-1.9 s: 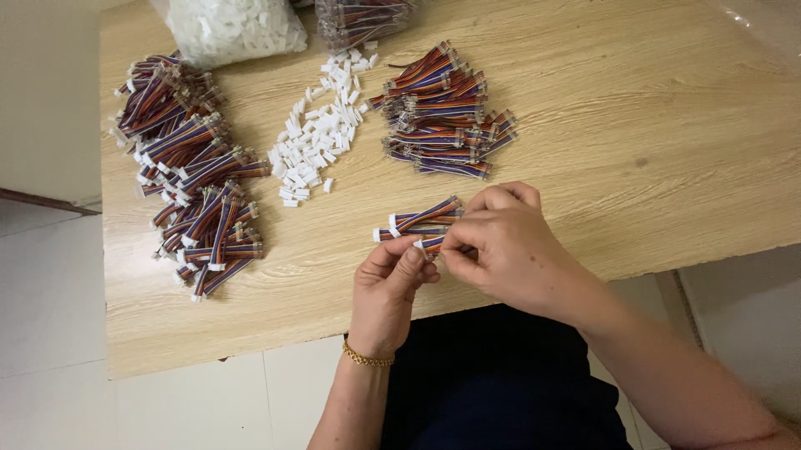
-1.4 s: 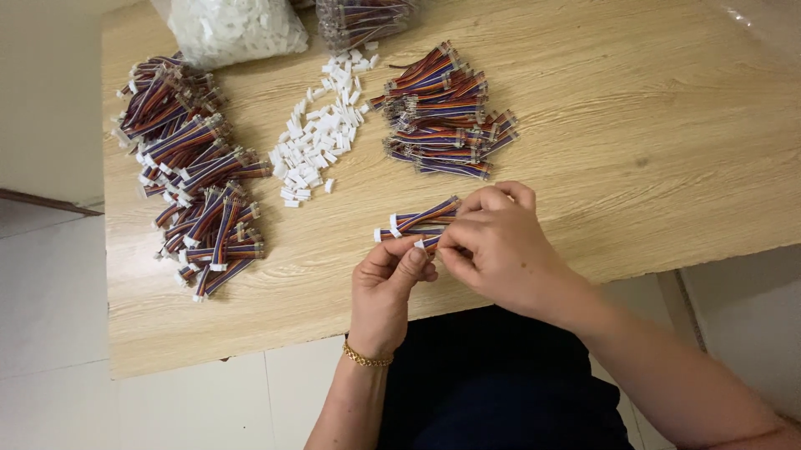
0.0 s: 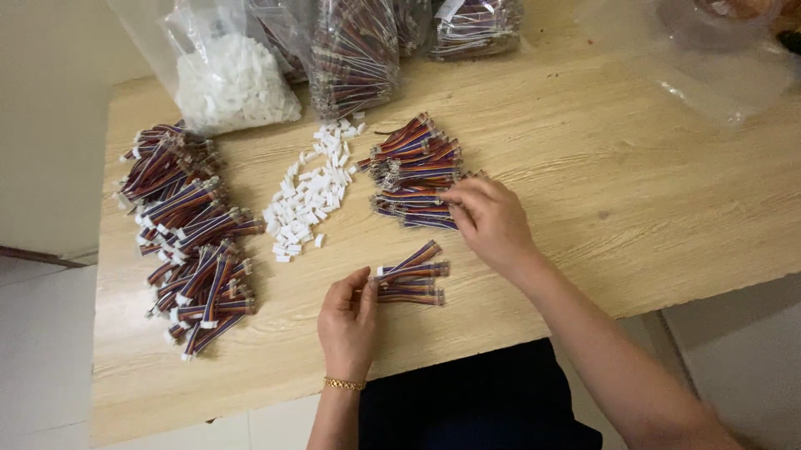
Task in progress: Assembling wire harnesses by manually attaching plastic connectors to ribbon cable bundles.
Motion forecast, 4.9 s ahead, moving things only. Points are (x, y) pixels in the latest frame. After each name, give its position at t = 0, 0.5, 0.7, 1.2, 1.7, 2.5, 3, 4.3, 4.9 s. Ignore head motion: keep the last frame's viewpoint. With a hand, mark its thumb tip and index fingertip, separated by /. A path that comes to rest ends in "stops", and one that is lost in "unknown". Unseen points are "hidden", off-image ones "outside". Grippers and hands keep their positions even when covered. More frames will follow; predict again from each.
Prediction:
multicolored ribbon cable: (436, 200) (436, 200) (424, 192) (429, 254) (415, 260) (418, 261) (424, 264) (418, 273) (413, 259)
left hand: (373, 284)/(368, 273) (371, 279)/(369, 264) (371, 273)/(369, 257) (404, 268)/(401, 240) (416, 283)/(423, 277) (418, 277)/(425, 281) (406, 280)/(409, 283) (406, 280)/(411, 276) (402, 264)/(406, 262)
right hand: (453, 206)/(441, 195) (439, 197)/(433, 184) (437, 194)/(436, 191) (447, 237)/(435, 224) (415, 247)/(400, 238) (425, 248)/(417, 241) (441, 241)/(431, 210) (415, 270)/(424, 285) (406, 269)/(407, 275)

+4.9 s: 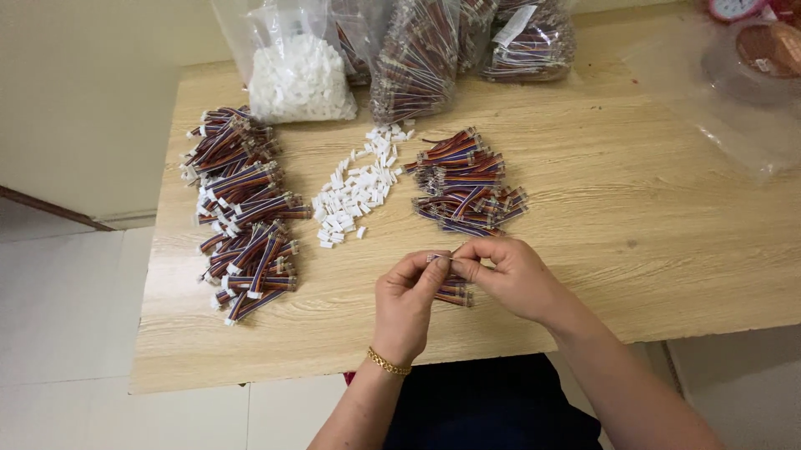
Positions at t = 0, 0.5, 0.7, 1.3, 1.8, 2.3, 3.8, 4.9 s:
multicolored ribbon cable: (453, 257) (451, 257) (451, 257) (451, 259) (451, 259) (452, 259) (431, 264) (426, 261)
left hand: (445, 260)/(448, 258) (441, 260)/(445, 256) (439, 259)/(443, 254) (443, 262)/(444, 258) (441, 259)/(443, 256) (435, 256)/(441, 255) (418, 261)/(422, 262) (390, 249)/(386, 237)
right hand: (450, 264)/(450, 270) (446, 266)/(448, 270) (453, 264)/(453, 272) (453, 264)/(451, 272) (452, 262)/(453, 272) (454, 262)/(455, 272) (432, 264)/(434, 270) (429, 262)/(426, 269)

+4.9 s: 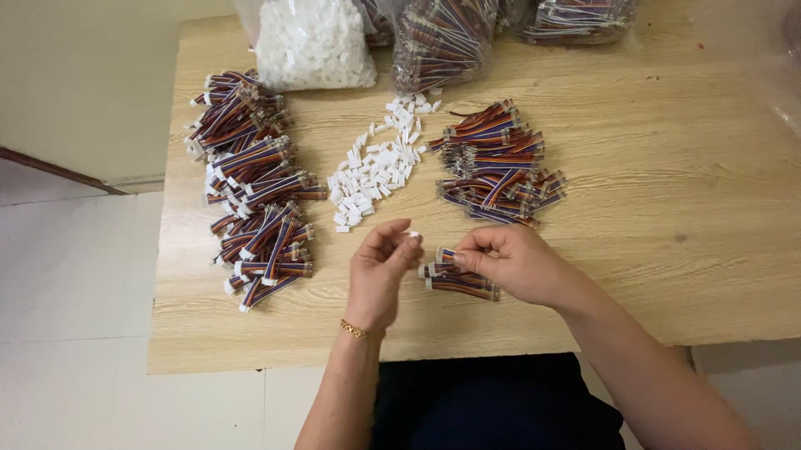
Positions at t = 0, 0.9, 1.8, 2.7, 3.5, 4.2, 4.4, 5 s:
multicolored ribbon cable: (456, 256) (469, 278) stops
small white plastic connector: (414, 235) (446, 273) (447, 273) (448, 271) (451, 274) stops
left hand: (415, 239)/(410, 225) (435, 271)/(445, 255) (437, 270)/(447, 254) (440, 273)/(446, 252) (442, 276)/(447, 256) (446, 277)/(449, 257) stops
right hand: (459, 258)/(455, 265) (470, 286)/(473, 298) (472, 286)/(476, 298) (474, 284)/(483, 300) (477, 283)/(487, 291) (479, 280)/(490, 288) (481, 280)/(492, 289) (484, 281)/(498, 292)

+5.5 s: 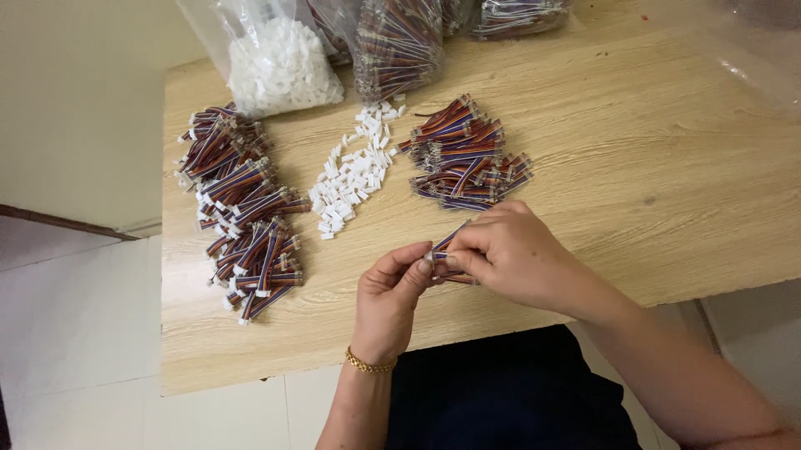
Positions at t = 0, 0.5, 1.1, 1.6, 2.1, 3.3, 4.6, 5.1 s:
right hand: (449, 254)/(462, 264) (448, 249)/(459, 265) (450, 248)/(457, 255) (450, 245)/(458, 257) (452, 253)/(458, 258) (444, 249)/(448, 258) (448, 251)/(452, 255) (443, 243)/(444, 251)

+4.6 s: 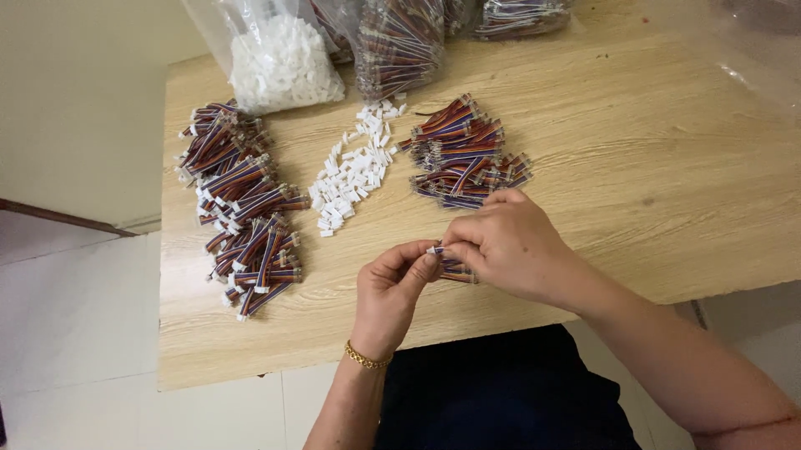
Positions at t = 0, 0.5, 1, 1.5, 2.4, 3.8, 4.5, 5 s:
multicolored ribbon cable: (443, 250) (439, 246) (436, 249) (438, 251) (456, 221) (446, 233) (444, 241) (441, 242)
small white plastic connector: (431, 251) (427, 247) (421, 249) (426, 252) (423, 219) (425, 231) (430, 235) (419, 241)
left hand: (433, 256)/(435, 245) (430, 251)/(433, 240) (423, 254)/(426, 243) (426, 258)/(429, 245) (410, 237)/(421, 226) (423, 247)/(433, 247) (428, 239)/(430, 229) (412, 241)/(422, 235)
right hand: (447, 248)/(451, 253) (442, 239)/(443, 247) (438, 248)/(444, 257) (442, 252)/(453, 253) (472, 226)/(474, 238) (448, 241)/(457, 249) (442, 257)/(456, 262) (442, 266)/(456, 269)

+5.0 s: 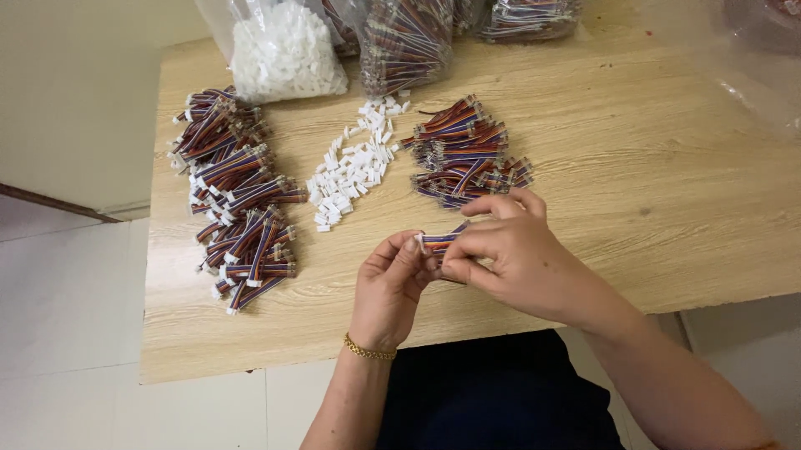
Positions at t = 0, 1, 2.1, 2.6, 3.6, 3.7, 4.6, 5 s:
right hand: (444, 268)/(458, 272) (442, 256)/(459, 264) (443, 258)/(461, 262) (442, 258)/(458, 264) (439, 251)/(451, 260) (437, 249)/(450, 258) (441, 247)/(448, 250) (442, 249)/(450, 250)

